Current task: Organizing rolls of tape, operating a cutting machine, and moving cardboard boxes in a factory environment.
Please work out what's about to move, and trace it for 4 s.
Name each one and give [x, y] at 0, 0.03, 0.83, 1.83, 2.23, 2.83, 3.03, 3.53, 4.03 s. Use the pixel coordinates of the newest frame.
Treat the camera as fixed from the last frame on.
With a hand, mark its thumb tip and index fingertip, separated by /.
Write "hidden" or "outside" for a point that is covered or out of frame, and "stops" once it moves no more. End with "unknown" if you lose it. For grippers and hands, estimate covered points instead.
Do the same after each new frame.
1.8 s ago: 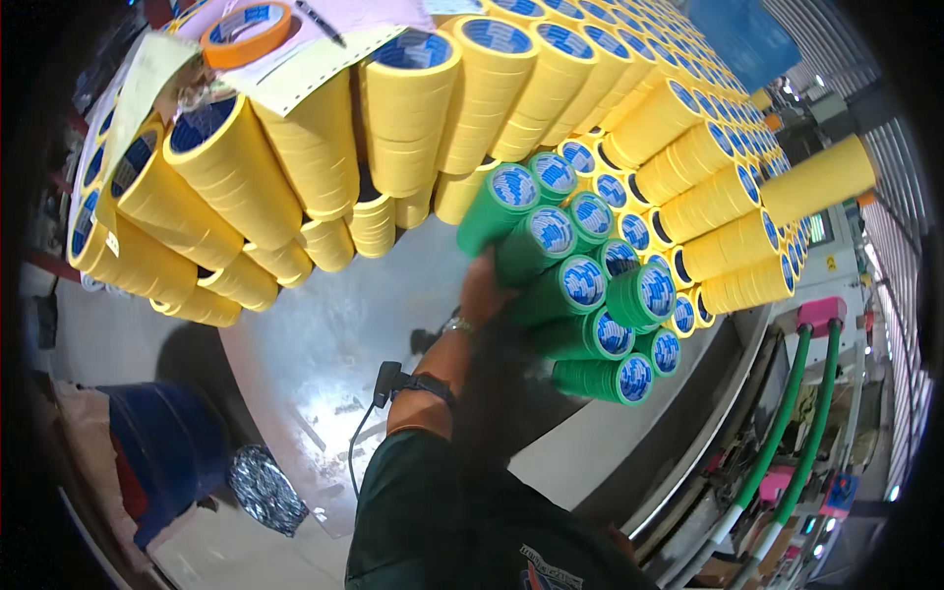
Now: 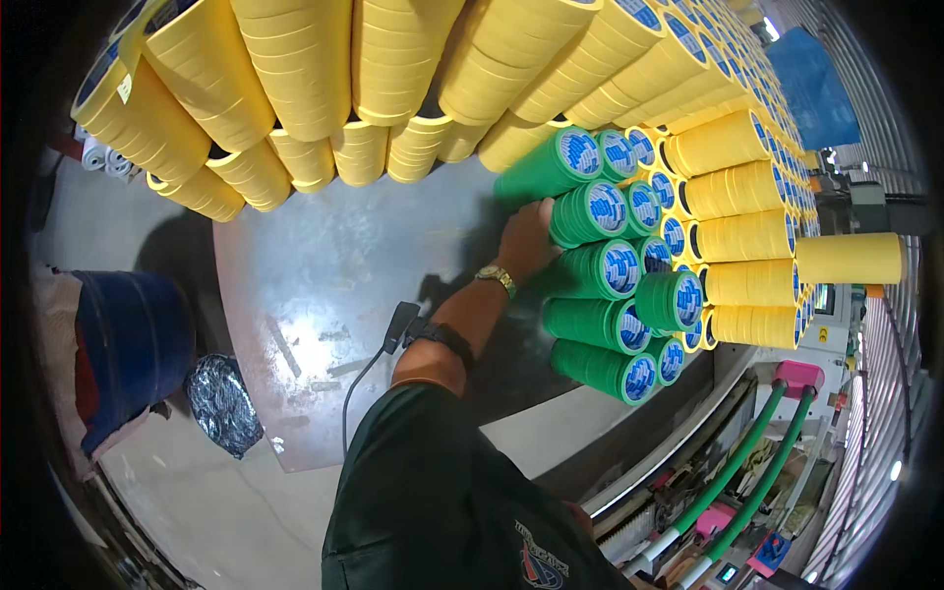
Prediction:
stack of green tape rolls: [587, 214] [589, 214] [593, 212] [619, 214] [609, 223] [612, 273] [612, 273] [612, 273] hidden
left hand: [561, 246]/[555, 203] [560, 245]/[554, 204] [562, 242]/[553, 202] [562, 240]/[570, 223] [549, 246]/[552, 212] [479, 277]/[471, 257] [443, 359]/[441, 345] [506, 427]/[509, 415] [541, 470]/[541, 465]
right hand: [562, 515]/[564, 503] [561, 515]/[563, 504] [546, 516]/[549, 504] [532, 505]/[539, 496] [526, 504]/[532, 498] [511, 507]/[516, 498] [502, 511]/[504, 505] [473, 539]/[471, 535] [460, 549]/[461, 544]

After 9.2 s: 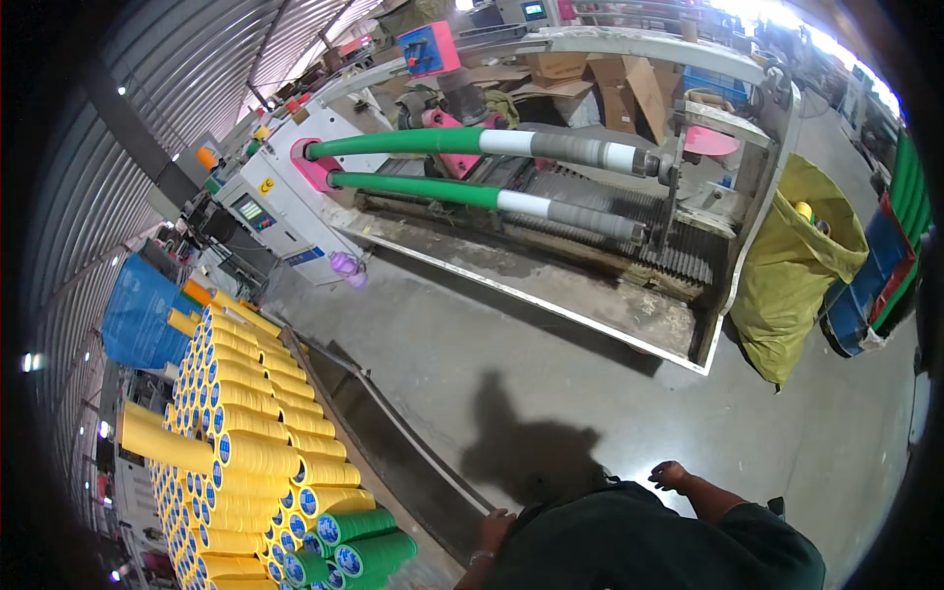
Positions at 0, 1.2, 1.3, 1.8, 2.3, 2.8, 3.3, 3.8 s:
left hand: [514, 520]/[505, 512] [516, 515]/[507, 512] [516, 516]/[507, 512] [517, 516]/[508, 512] [520, 516]/[511, 511] [517, 519]/[509, 515] [523, 528]/[515, 524] [532, 535]/[525, 531]

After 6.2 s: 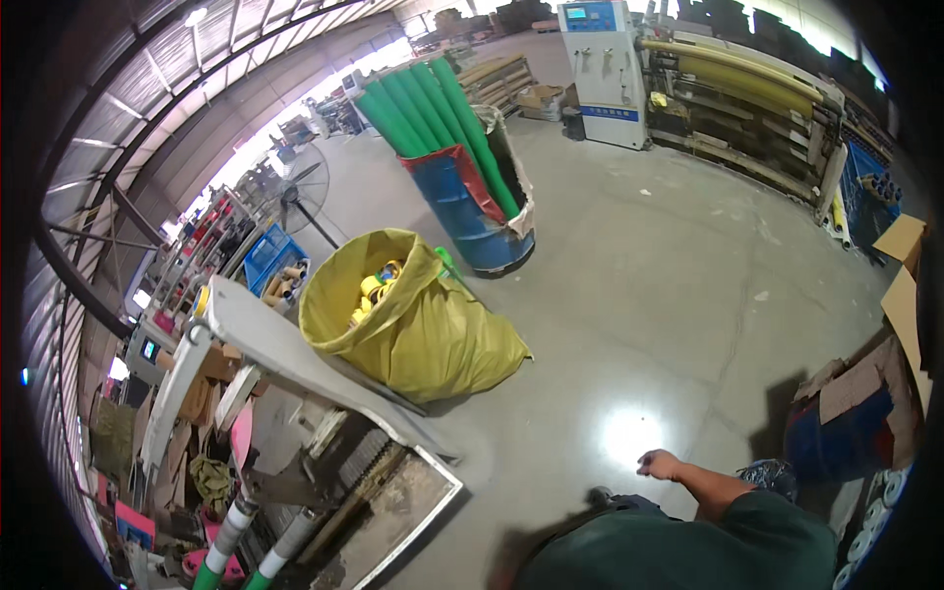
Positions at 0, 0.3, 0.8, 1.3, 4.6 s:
left hand: [509, 570]/[509, 568] [518, 522]/[518, 520] [532, 368]/[540, 362] [547, 299]/[549, 302] [576, 159]/[575, 164]
right hand: [637, 475]/[642, 465] [593, 264]/[581, 236] [536, 90]/[535, 88] [594, 115]/[588, 110] [622, 30]/[621, 27]

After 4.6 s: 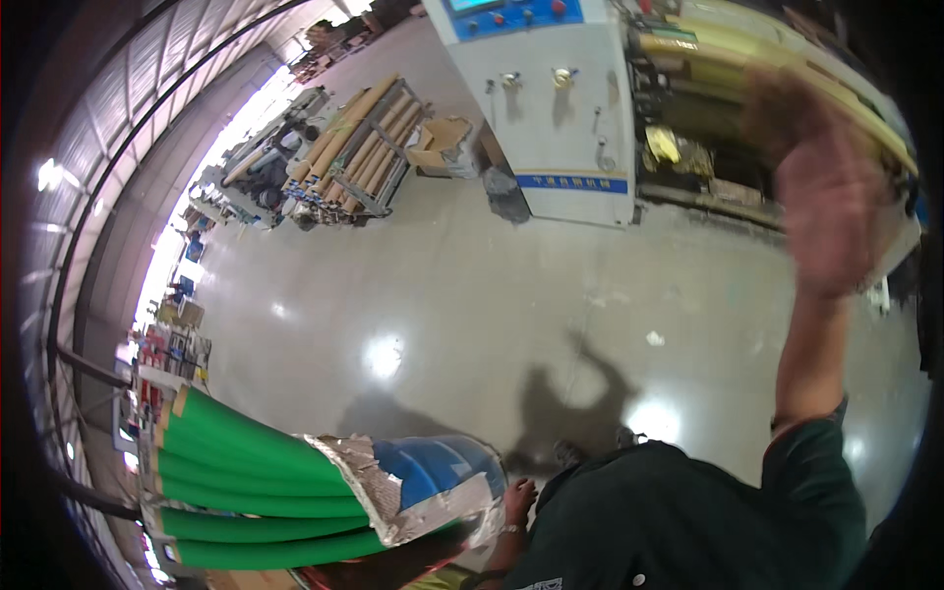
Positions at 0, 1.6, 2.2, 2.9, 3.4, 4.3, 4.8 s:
left hand: [533, 485]/[531, 480] [541, 490]/[539, 485] [542, 490]/[538, 488] [547, 484]/[545, 484] [548, 487]/[544, 487] [514, 514]/[515, 515] [573, 526]/[578, 528]
right hand: [763, 193]/[722, 123] [688, 430]/[689, 427] [689, 432]/[689, 430] [693, 429]/[693, 425] [693, 423]/[691, 420] [576, 384]/[575, 380] [500, 367]/[500, 366]

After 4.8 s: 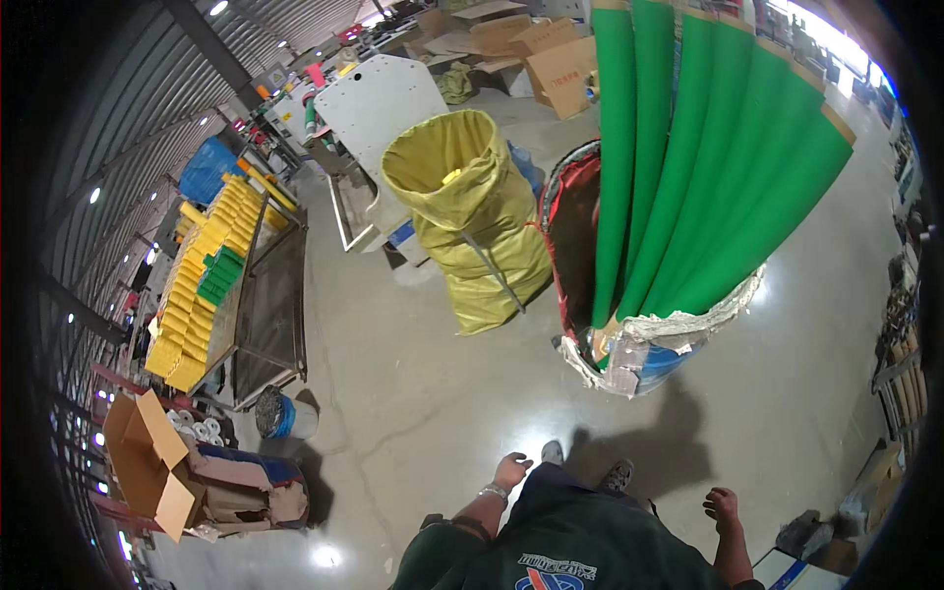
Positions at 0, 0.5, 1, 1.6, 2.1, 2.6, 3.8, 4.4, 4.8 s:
left hand: [531, 461]/[525, 458] [504, 471]/[500, 467] [492, 492]/[489, 492] [514, 504]/[508, 493] [506, 498]/[505, 489] [507, 501]/[503, 495] [511, 497]/[507, 495] stops
right hand: [711, 495]/[711, 491] [652, 508]/[652, 507] [647, 449]/[647, 447] [647, 466]/[646, 458] [647, 480]/[649, 473] stops

